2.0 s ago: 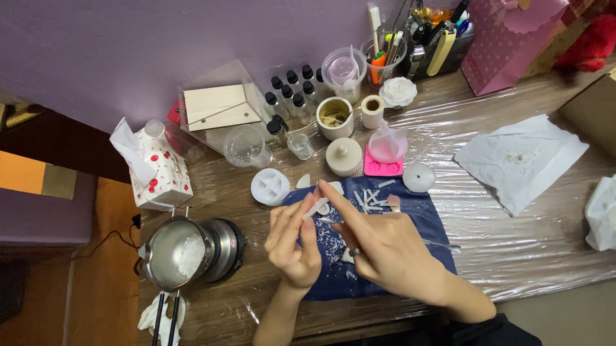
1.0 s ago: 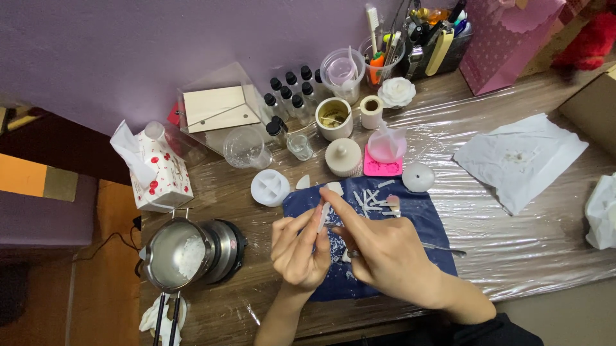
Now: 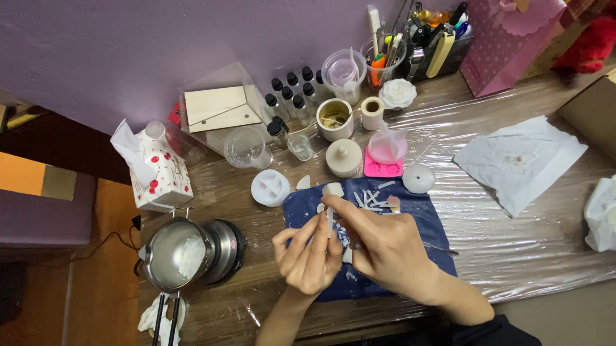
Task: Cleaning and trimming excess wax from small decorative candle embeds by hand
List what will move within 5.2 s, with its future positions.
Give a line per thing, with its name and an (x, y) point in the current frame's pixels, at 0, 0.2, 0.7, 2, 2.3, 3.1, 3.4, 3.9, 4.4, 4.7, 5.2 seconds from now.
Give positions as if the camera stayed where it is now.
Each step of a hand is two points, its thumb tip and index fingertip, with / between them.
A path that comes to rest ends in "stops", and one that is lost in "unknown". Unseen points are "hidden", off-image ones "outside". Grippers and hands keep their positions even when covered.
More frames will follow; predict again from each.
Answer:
small thin white wax strip: (329, 221) (331, 222) (340, 222) (319, 243) (323, 230) (319, 240) (320, 238) (320, 239) (322, 243) (324, 241) (321, 245)
thin metal carving spatula: (393, 239) (394, 238) (398, 233) (386, 231) (393, 229) (382, 233) (383, 232) (382, 231) (385, 219) hidden hidden
left hand: (333, 233)/(326, 217) (334, 235)/(328, 217) (341, 240)/(337, 226) (309, 247)/(321, 243) (328, 253)/(326, 233) (320, 249)/(316, 257) (322, 250)/(315, 260) (323, 249)/(317, 261) (321, 247)/(333, 255) (327, 244)/(335, 250) (324, 256)/(316, 270)
right hand: (366, 242)/(329, 202) (367, 240)/(329, 202) (373, 235)/(333, 197) (341, 247)/(309, 224) (356, 236)/(322, 204) (357, 235)/(313, 221) (351, 231)/(314, 220) (350, 233)/(311, 219) (355, 242)/(308, 223) (351, 244)/(307, 223) (345, 230)/(314, 219)

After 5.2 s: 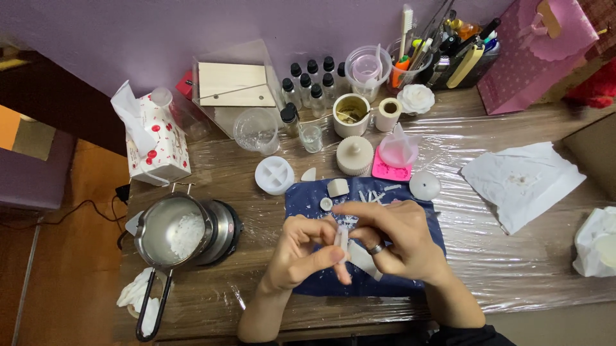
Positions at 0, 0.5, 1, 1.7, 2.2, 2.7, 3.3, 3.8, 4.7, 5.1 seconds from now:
small thin white wax strip: (344, 241) (343, 245) (364, 193) hidden hidden hidden hidden hidden hidden hidden
curved ribbed white wax piece: (364, 260) (364, 260) (364, 260) (344, 238) (300, 179) (305, 217) (326, 213) (325, 216) (277, 198) (282, 200)
left hand: (348, 253)/(336, 266) (348, 255)/(347, 263) (363, 199)/(352, 206) (329, 224)/(328, 218) (296, 181)/(294, 167) (323, 233)/(315, 172) (325, 225)/(323, 184) (336, 243)/(343, 222) (320, 207)/(326, 207) (339, 230)/(341, 199)
right hand: (367, 228)/(339, 213) (370, 237)/(332, 223) (443, 167)/(458, 117) (450, 167)/(445, 125) (335, 230)/(347, 166) (354, 226)/(330, 196) (374, 216)/(353, 177) (351, 215)/(345, 183) (372, 227)/(361, 223) (367, 233)/(353, 222)

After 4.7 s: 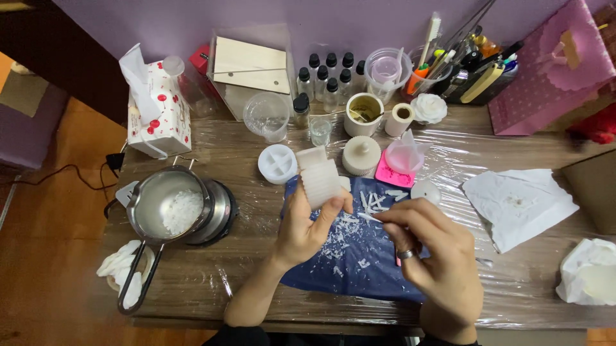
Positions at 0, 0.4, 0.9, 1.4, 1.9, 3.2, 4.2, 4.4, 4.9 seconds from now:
curved ribbed white wax piece: (320, 177) (322, 182) (321, 186) (318, 192) (308, 193) (315, 191) (292, 187) (298, 182) (312, 190)
thin metal carving spatula: (422, 238) (407, 238) (405, 241) (406, 248) (405, 239) (404, 249) (391, 233) (389, 239) (399, 249)
left hand: (339, 198)/(343, 199) (356, 223)/(360, 193) (364, 235)/(363, 202) (364, 243)/(363, 196) (362, 229)/(350, 204) (364, 248)/(356, 208) (355, 214)/(339, 200) (354, 227)/(339, 201) (360, 245)/(355, 206)
right hand: (390, 225)/(378, 220) (380, 231)/(368, 218) (382, 230)/(366, 217) (400, 238)/(367, 223) (399, 232)/(365, 213) (395, 242)/(361, 221) (383, 224)/(358, 199) (371, 234)/(352, 211) (374, 240)/(358, 218)

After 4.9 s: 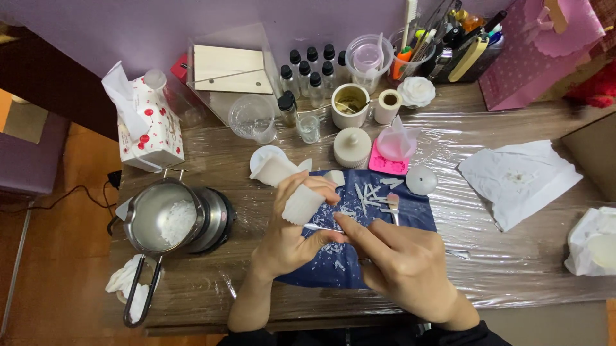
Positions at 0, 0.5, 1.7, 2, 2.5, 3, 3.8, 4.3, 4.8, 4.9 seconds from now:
curved ribbed white wax piece: (292, 190) (292, 191) (287, 192) (289, 194) (284, 196) (277, 199) (288, 186) (286, 190) (280, 194) (280, 193)
thin metal carving spatula: (385, 241) (386, 237) (385, 244) (385, 242) (381, 235) (378, 229) (381, 237) (383, 236) (378, 225) (378, 224)
left hand: (342, 241)/(337, 202) (346, 237)/(334, 210) (341, 231)/(336, 197) (342, 233)/(333, 205) (341, 224)/(327, 207) (339, 218)/(320, 207) (339, 225)/(332, 192) (337, 227)/(330, 198) (334, 214)/(322, 196) (334, 211)/(321, 195)
right hand: (360, 234)/(340, 214) (377, 239)/(344, 214) (356, 234)/(340, 215) (365, 233)/(343, 215) (363, 231)/(339, 210) (366, 228)/(340, 204) (359, 235)/(338, 212) (368, 236)/(343, 212) (362, 222)/(340, 203) (367, 225)/(341, 200)

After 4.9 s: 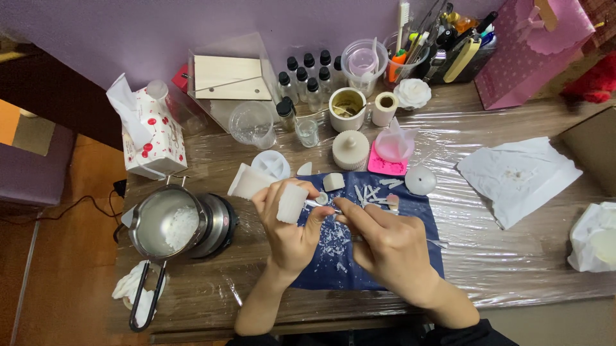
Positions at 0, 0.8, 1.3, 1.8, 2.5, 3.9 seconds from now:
curved ribbed white wax piece: (277, 194) (291, 187) (284, 191) (279, 195) stops
thin metal carving spatula: (375, 223) (380, 237) (379, 233) stops
left hand: (330, 210)/(318, 196) (335, 233)/(331, 198) (336, 224)/(326, 205) (339, 221)/(321, 205) (338, 219)/(323, 206) (342, 210)/(321, 209)
right hand: (364, 224)/(338, 200) (364, 237)/(339, 215) (367, 234)/(341, 212) (365, 230)/(340, 207) (368, 230)/(340, 205) (369, 236)/(342, 203)

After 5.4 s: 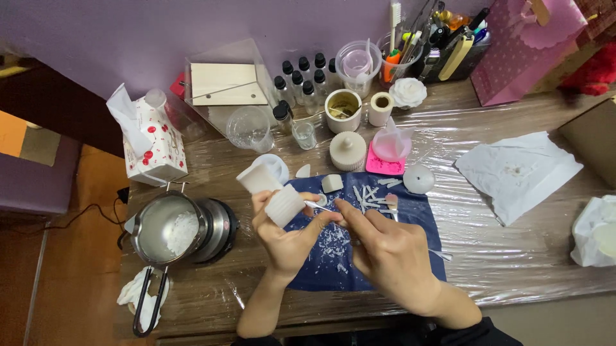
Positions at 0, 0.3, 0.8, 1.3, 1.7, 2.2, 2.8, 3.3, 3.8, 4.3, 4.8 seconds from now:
curved ribbed white wax piece: (274, 194) (284, 184) (286, 188) (291, 187) (294, 198) (289, 191) (290, 199) (283, 205) (271, 197) (282, 195) (279, 204)
thin metal carving spatula: (376, 230) (396, 226) (405, 230) (418, 232) (408, 233) (388, 237) (387, 245) (384, 244) (372, 230) (380, 241) (380, 238)
left hand: (339, 212)/(320, 209) (322, 206)/(322, 201) (328, 209)/(326, 210) (334, 214)/(332, 201) (329, 215)/(333, 215) (329, 226)/(328, 194) (334, 240)/(337, 194) (332, 238)/(326, 207) (323, 216)/(315, 199) (335, 233)/(330, 190) (327, 227)/(322, 201)
right hand: (361, 228)/(338, 201) (366, 224)/(352, 204) (369, 225)/(355, 206) (390, 231)/(368, 212) (374, 229)/(359, 209) (358, 234)/(345, 217) (358, 241)/(342, 224) (368, 238)/(343, 225) (356, 224)/(335, 206) (357, 239)/(340, 218) (359, 232)/(339, 215)

